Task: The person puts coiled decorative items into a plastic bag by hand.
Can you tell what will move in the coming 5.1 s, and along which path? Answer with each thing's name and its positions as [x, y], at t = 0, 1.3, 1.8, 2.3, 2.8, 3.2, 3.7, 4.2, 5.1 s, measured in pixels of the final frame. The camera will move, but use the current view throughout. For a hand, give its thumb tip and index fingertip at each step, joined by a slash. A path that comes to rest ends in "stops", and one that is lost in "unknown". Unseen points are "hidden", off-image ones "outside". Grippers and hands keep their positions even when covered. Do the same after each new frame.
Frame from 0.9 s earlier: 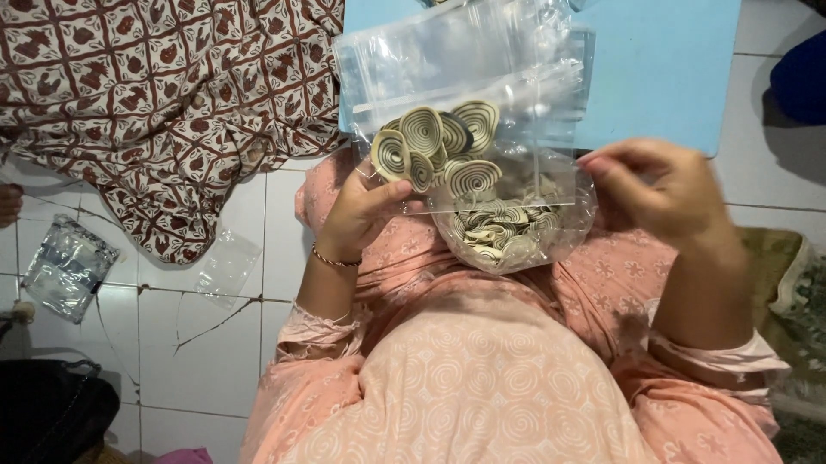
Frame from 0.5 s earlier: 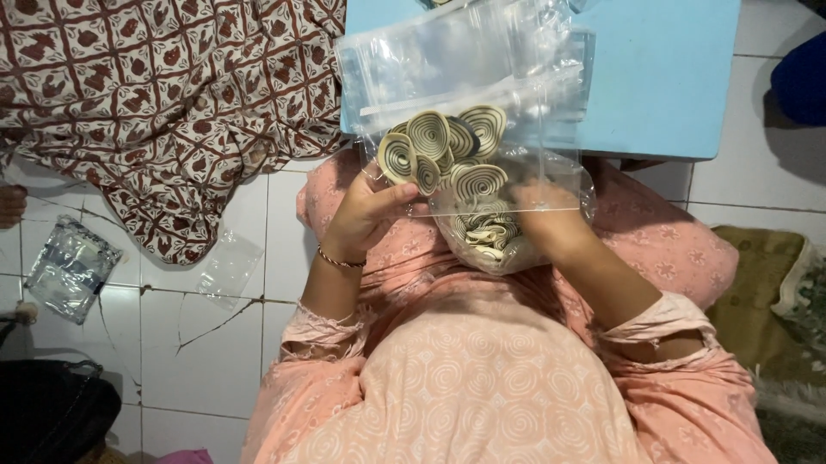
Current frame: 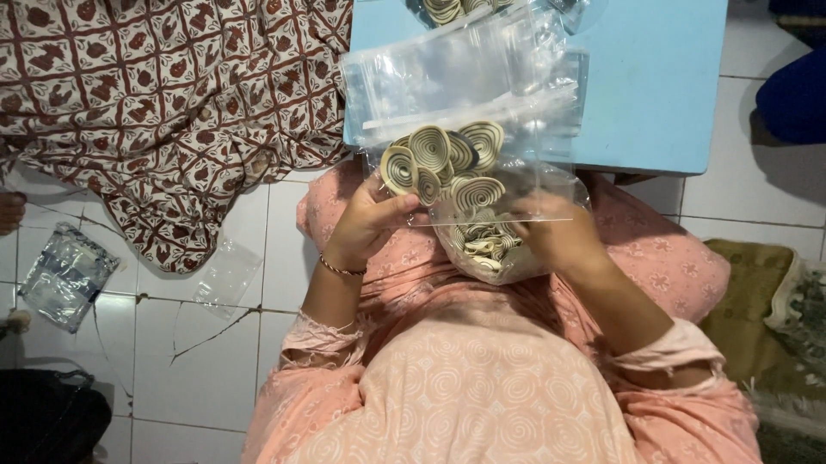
clear zip bag with spiral pieces: [470, 170] [485, 186] [475, 169] [475, 169] [474, 169] [474, 169] [479, 173] [476, 173] [492, 187]
cream and brown spiral piece: hidden [531, 187] [537, 153] [516, 162] [516, 163] [514, 163] [520, 167] [519, 167] [533, 184]
cream and brown spiral piece: hidden hidden hidden hidden hidden hidden hidden [519, 208] [539, 211]
left hand: [417, 197]/[411, 163] [429, 210]/[427, 179] [427, 198]/[422, 165] [420, 196]/[416, 163] [420, 197]/[416, 164] [420, 196]/[415, 164] [425, 200]/[421, 168] [422, 201]/[418, 169] [431, 212]/[436, 183]
right hand: [506, 226]/[513, 217] [547, 209]/[540, 198] [571, 182]/[561, 163] [517, 209]/[503, 201] [493, 227]/[496, 210] [504, 212]/[503, 207] [503, 208]/[508, 208] [530, 214]/[528, 200] [571, 200]/[559, 196]

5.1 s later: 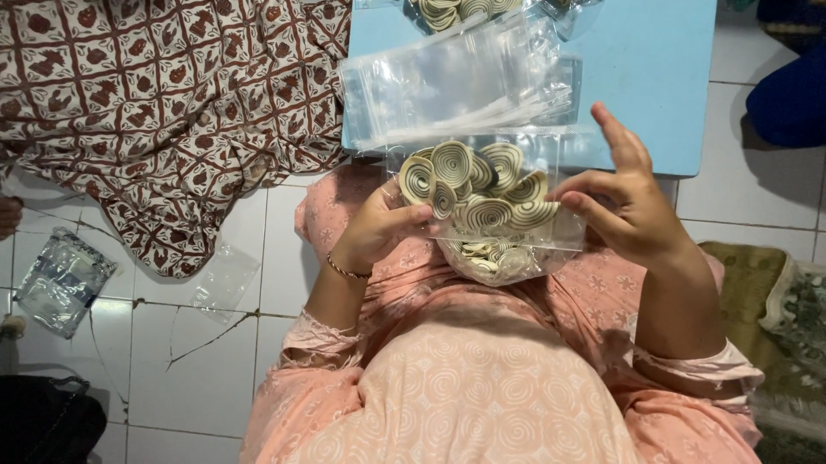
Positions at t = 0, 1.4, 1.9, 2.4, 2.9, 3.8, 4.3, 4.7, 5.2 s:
clear zip bag with spiral pieces: [488, 189] [528, 185] [542, 177] [549, 178] [549, 177] [511, 237] [531, 181] [529, 162] [519, 161]
cream and brown spiral piece: [528, 187] [567, 192] [579, 185] [586, 184] [583, 184] hidden hidden hidden hidden
left hand: [429, 214]/[433, 186] [447, 203]/[447, 161] [441, 187]/[441, 183] [444, 192]/[440, 181] [445, 191]/[441, 188] [478, 234]/[488, 218] [502, 229]/[505, 187] [544, 241]/[522, 166] [530, 208]/[511, 170]
right hand: [565, 202]/[554, 199] [617, 189]/[589, 170] [636, 180]/[602, 168] [640, 180]/[612, 167] [642, 179]/[611, 173] [574, 200]/[544, 204] [652, 174]/[641, 121] [523, 216]/[527, 179] [532, 214]/[528, 189]

